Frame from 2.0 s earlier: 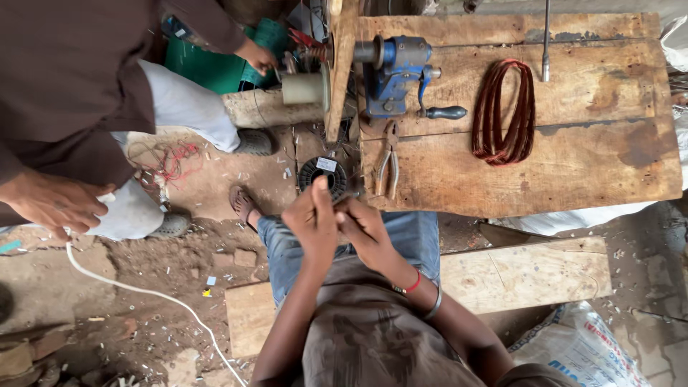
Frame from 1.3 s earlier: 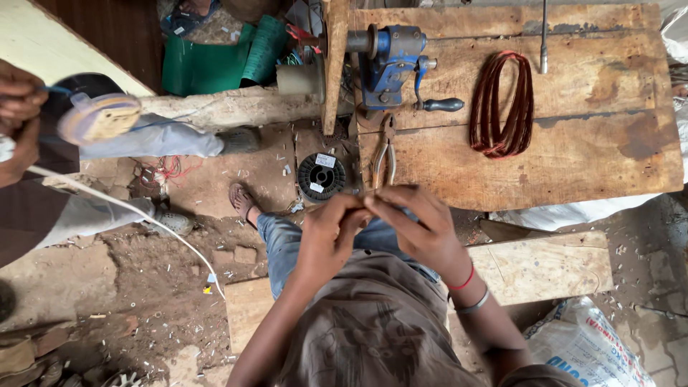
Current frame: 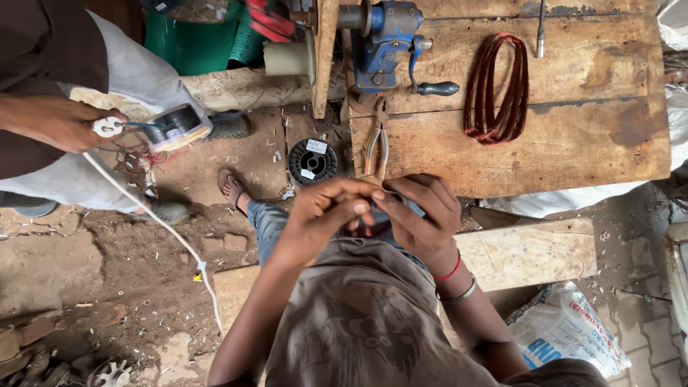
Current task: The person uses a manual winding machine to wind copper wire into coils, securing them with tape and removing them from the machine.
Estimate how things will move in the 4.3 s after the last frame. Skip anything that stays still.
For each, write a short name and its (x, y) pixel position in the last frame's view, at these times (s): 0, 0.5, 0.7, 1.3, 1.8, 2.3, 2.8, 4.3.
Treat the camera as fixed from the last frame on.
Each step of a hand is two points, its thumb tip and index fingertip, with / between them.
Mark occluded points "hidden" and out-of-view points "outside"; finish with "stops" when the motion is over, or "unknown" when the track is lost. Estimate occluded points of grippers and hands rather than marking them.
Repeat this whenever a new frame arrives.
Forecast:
single copper wire coil: (363, 223) (360, 230) (322, 200) (361, 212) (345, 171) (498, 57) (483, 40) (483, 40)
blue winding machine crank with black handle: (435, 88) (435, 88) (435, 88) (435, 88) (435, 88) (435, 88) (437, 85) (444, 100)
wooden winding arm with cylindrical formers: (321, 34) (321, 34) (321, 34) (321, 34) (321, 34) (321, 34) (321, 34) (320, 52)
left hand: (364, 201)/(372, 192) (365, 205)/(367, 200) (359, 208)/(368, 201) (352, 201)/(355, 198) (257, 164)/(269, 145) (312, 174)/(311, 156) (295, 67)/(307, 62) (301, 176)/(315, 190)
right hand: (385, 197)/(382, 192) (380, 198)/(383, 192) (381, 198)/(375, 207) (367, 199)/(370, 210) (439, 219)/(428, 214) (477, 129)/(489, 111) (408, 76)/(409, 74) (413, 71)/(416, 92)

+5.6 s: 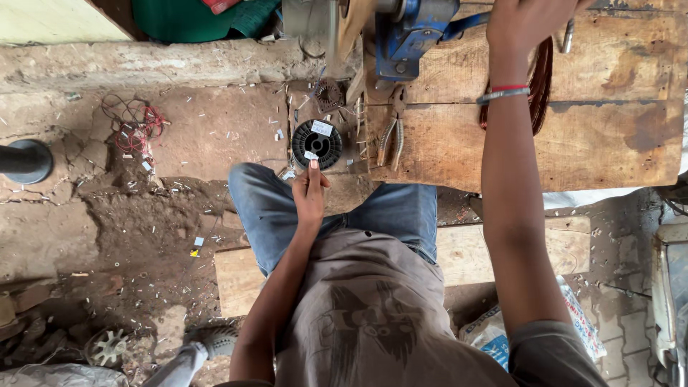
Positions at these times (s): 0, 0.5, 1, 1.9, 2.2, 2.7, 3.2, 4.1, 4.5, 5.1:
blue winding machine crank with black handle: hidden hidden hidden (470, 101) (517, 56) outside (454, 83) outside (462, 96) outside
wooden winding arm with cylindrical formers: hidden hidden hidden (360, 29) (350, 20) outside (354, 4) outside (354, 10) outside

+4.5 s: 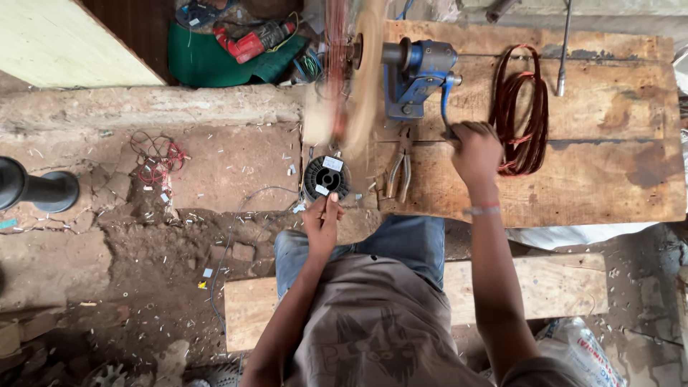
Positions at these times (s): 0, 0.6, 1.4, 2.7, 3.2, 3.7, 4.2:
bundle of copper wire coils: (520, 125) (520, 125) (520, 125) (362, 255) (293, 217) (343, 259) (263, 184)
blue winding machine crank with black handle: (460, 133) (490, 13) (462, 115) stops
wooden winding arm with cylindrical formers: (360, 60) (364, 46) (375, 69) stops
left hand: (334, 196)/(339, 211) (327, 187)/(337, 210) (342, 162)/(345, 182) (294, 261)/(285, 254) (315, 226)/(317, 198) (343, 286)/(356, 288) (289, 212)/(291, 211)
right hand: (455, 133)/(452, 129) (489, 10)/(484, 5) (466, 116)/(467, 105) (412, 290)/(405, 279) (337, 263)/(337, 236) (337, 273)/(314, 225) (318, 220)/(319, 220)

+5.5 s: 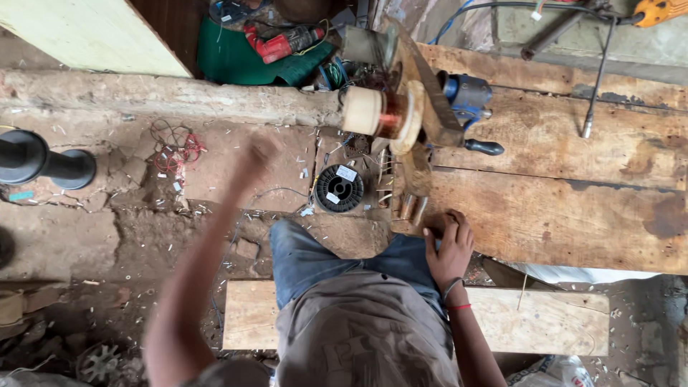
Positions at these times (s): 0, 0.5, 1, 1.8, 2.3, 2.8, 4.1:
blue winding machine crank with black handle: (483, 147) (483, 147) (483, 147) (488, 164) (508, 145) (541, 63) (557, 97)
wooden winding arm with cylindrical formers: (409, 97) (407, 93) (409, 64) (377, 82) (397, 71) (392, 84) (395, 78)
left hand: (264, 147)/(255, 140) (365, 129)/(338, 84) (383, 90)/(348, 72) (340, 212)/(350, 226) (348, 213)/(354, 225) stops
right hand: (426, 229)/(444, 213) (427, 227)/(447, 211) (432, 213)/(450, 197) (461, 141)/(463, 150) (495, 120)/(501, 146) (565, 33)/(547, 42) (543, 99)/(552, 87)

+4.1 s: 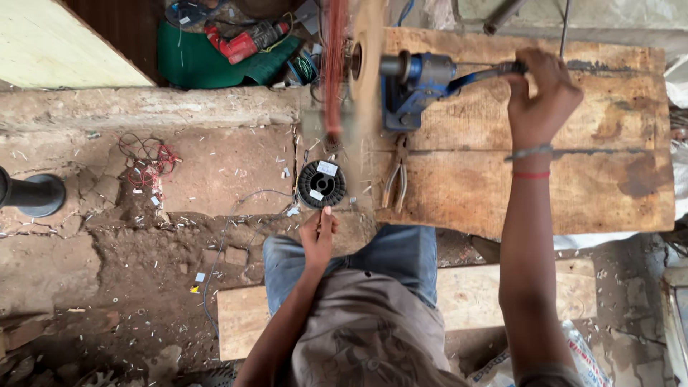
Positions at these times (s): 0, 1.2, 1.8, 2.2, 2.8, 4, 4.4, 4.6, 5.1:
blue winding machine crank with black handle: (522, 67) (518, 29) (458, 151) (526, 42) (455, 140) (490, 156) (513, 24) (466, 58) (509, 136)
right hand: (510, 71)/(517, 58) (506, 38)/(507, 25) (452, 142)/(448, 138) (514, 53)/(515, 41) (449, 138)/(446, 130) (481, 142)/(477, 140) (504, 33)/(505, 19) (451, 65)/(453, 54) (505, 125)/(500, 121)

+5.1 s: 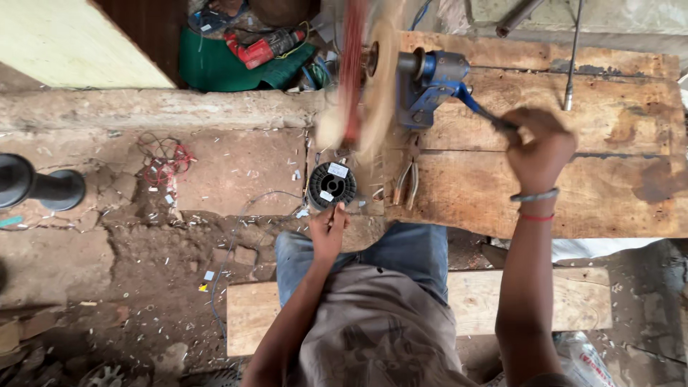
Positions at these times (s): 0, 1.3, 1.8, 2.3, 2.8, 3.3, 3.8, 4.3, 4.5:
blue winding machine crank with black handle: (512, 129) (511, 20) (471, 144) (507, 22) (460, 109) (476, 133) stops
wooden winding arm with cylindrical formers: (376, 65) (376, 63) (377, 65) (373, 59) (377, 63) (382, 76) (392, 52) (370, 78) (350, 71)
left hand: (342, 205)/(347, 221) (339, 199)/(344, 215) (342, 203)/(348, 217) (341, 190)/(347, 218) (339, 166)/(337, 191) (325, 141)/(304, 119) (385, 69)/(387, 51) (362, 37)/(365, 16) (353, 45)/(359, 32)
right hand: (510, 123)/(504, 118) (506, 34)/(505, 21) (461, 144)/(464, 137) (502, 26)/(500, 12) (451, 114)/(448, 107) (441, 133)/(440, 111) (473, 14)/outside unknown

